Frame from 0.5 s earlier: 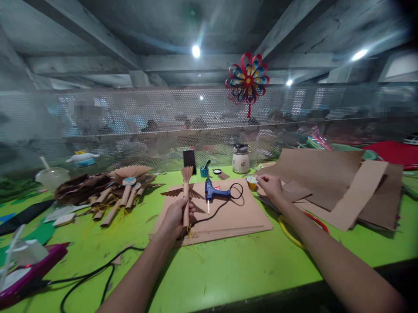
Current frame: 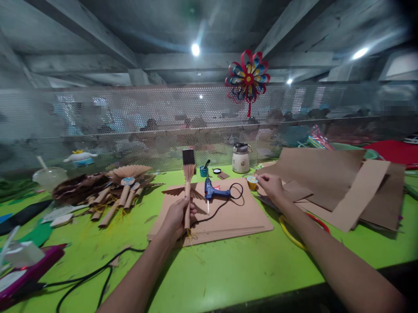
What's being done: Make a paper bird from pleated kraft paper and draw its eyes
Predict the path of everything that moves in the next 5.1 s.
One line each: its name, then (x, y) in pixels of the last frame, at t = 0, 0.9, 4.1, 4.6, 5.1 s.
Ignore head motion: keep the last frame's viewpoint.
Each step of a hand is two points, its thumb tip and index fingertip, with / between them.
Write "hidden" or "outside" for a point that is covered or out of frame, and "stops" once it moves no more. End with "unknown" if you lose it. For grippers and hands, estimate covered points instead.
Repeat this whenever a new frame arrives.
long kraft paper strip: (294, 190) (294, 190) (265, 147) (217, 237) (212, 245)
left hand: (190, 198)/(192, 201) (188, 198)/(189, 202) (185, 204)/(186, 209) (181, 199)/(181, 205) (213, 206)/(213, 211)
right hand: (258, 177)/(256, 182) (260, 177)/(258, 180) (281, 130)/(281, 134) (214, 189)/(219, 194) (214, 199)/(219, 205)

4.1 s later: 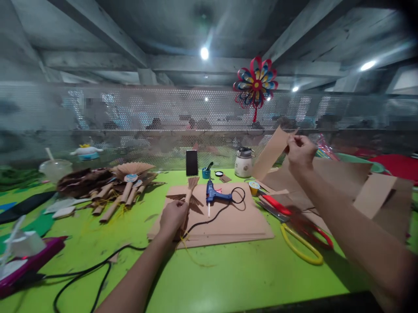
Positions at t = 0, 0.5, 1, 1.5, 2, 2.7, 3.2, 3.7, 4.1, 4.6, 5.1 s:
long kraft paper strip: (271, 153) (220, 238) (214, 247) (210, 243) (203, 247) (201, 247) (200, 246) (208, 252) (207, 257) stops
large scissors with yellow and red handles: (292, 229) (292, 229) (292, 229) (292, 229) (288, 225) (292, 228) (292, 229) (291, 256) (282, 254) (278, 257) (280, 259)
left hand: (187, 205)/(187, 210) (184, 199)/(183, 205) (215, 209)/(215, 214) (215, 210)/(218, 213) (215, 209)/(218, 219) (216, 212)/(215, 218) (218, 219)/(220, 218) (225, 225)/(228, 225) (229, 234)/(231, 236) (229, 237)/(234, 239) (229, 240)/(233, 240)
right hand: (287, 137)/(287, 141) (218, 191)/(222, 197) (217, 202)/(221, 208) (220, 200)/(223, 206) (285, 207)/(283, 209) (306, 237)/(299, 225) (298, 234)/(291, 223) (287, 263)/(280, 247) (276, 260)/(272, 251) (273, 264)/(264, 249) (273, 263)/(266, 253)

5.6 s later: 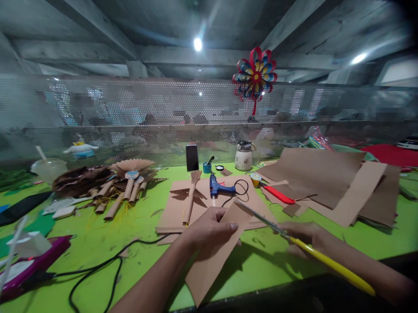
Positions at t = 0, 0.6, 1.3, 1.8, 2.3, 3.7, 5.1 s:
long kraft paper strip: (217, 250) (220, 254) (221, 255) (221, 254) (225, 254) (235, 245) (238, 248)
large scissors with yellow and red handles: (293, 240) (288, 241) (284, 240) (292, 225) (297, 218) (297, 215) (297, 215)
left hand: (239, 226)/(241, 228) (241, 235)/(247, 236) (242, 234)/(247, 236) (241, 226)/(245, 232) (232, 214)/(229, 222) (231, 208)/(233, 206) (234, 205)/(227, 215)
right hand: (284, 249)/(274, 236) (277, 248)/(267, 238) (274, 247)/(264, 235) (281, 226)/(278, 219) (293, 211)/(290, 205) (234, 207)/(231, 205) (230, 206)/(233, 212)

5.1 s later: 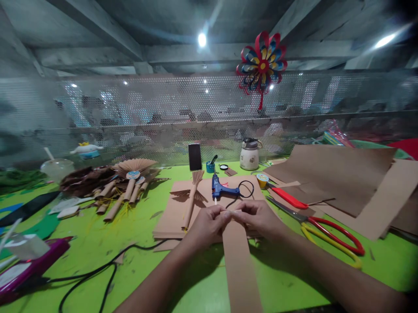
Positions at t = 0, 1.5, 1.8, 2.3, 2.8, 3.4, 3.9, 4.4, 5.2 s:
long kraft paper strip: (240, 263) (252, 266) (261, 252) (261, 244) (268, 244) (249, 201) (230, 178) (205, 168) (201, 157)
large scissors with yellow and red handles: (311, 226) (311, 226) (311, 226) (311, 226) (311, 226) (311, 226) (306, 225) (282, 227) (230, 230)
left hand: (236, 213)/(229, 223) (235, 220)/(232, 227) (232, 212)/(227, 219) (237, 217)/(226, 229) (238, 223)/(226, 231) (231, 213)/(226, 219) (222, 207)/(217, 203) (208, 194)/(205, 194) (209, 183)/(203, 183)
right hand: (231, 213)/(235, 219) (234, 216)/(239, 224) (234, 214)/(241, 223) (238, 224)/(247, 232) (244, 220)/(251, 228) (268, 173)/(265, 177) (329, 244)/(306, 221) unknown

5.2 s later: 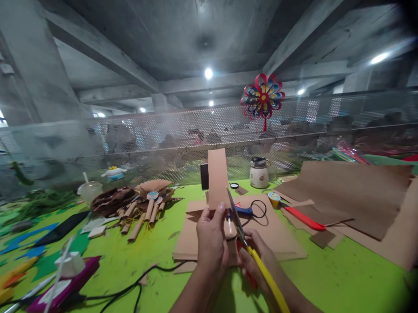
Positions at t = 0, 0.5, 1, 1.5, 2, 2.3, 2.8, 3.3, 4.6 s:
long kraft paper strip: (218, 180) (223, 181) (226, 183) (225, 183) (225, 184) (227, 183) (230, 182) (235, 183) (241, 184)
left hand: (227, 203)/(221, 203) (231, 208)/(226, 205) (234, 208)/(229, 206) (234, 210)/(229, 206) (232, 207)/(230, 207) (230, 207)/(230, 205) (229, 207)/(228, 206) (226, 206)/(225, 211) (225, 204)/(225, 210)
right hand: (237, 246)/(236, 238) (238, 247)/(238, 237) (239, 244)/(239, 236) (241, 245)/(240, 238) (244, 246)/(240, 240) (245, 246)/(240, 241) (245, 248)/(241, 245) (245, 247)/(240, 246) (242, 247)/(241, 252)

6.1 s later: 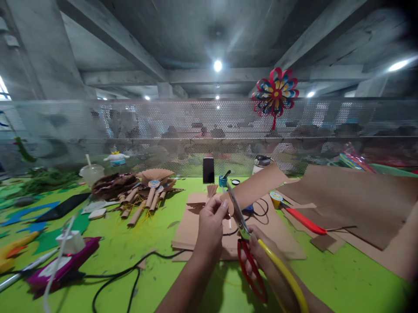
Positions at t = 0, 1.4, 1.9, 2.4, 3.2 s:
long kraft paper strip: (255, 188) (275, 211) (282, 222) (283, 225) (288, 240)
large scissors with yellow and red handles: (251, 243) (270, 254) (285, 258) (287, 258) (300, 265)
left hand: (229, 202)/(226, 211) (238, 209)/(233, 219) (242, 216)/(238, 223) (249, 222)/(242, 227) (249, 228)/(244, 234)
right hand: (249, 233)/(243, 247) (267, 247)/(261, 260) (280, 256)/(269, 261) (280, 256)/(271, 263) (286, 265)/(282, 274)

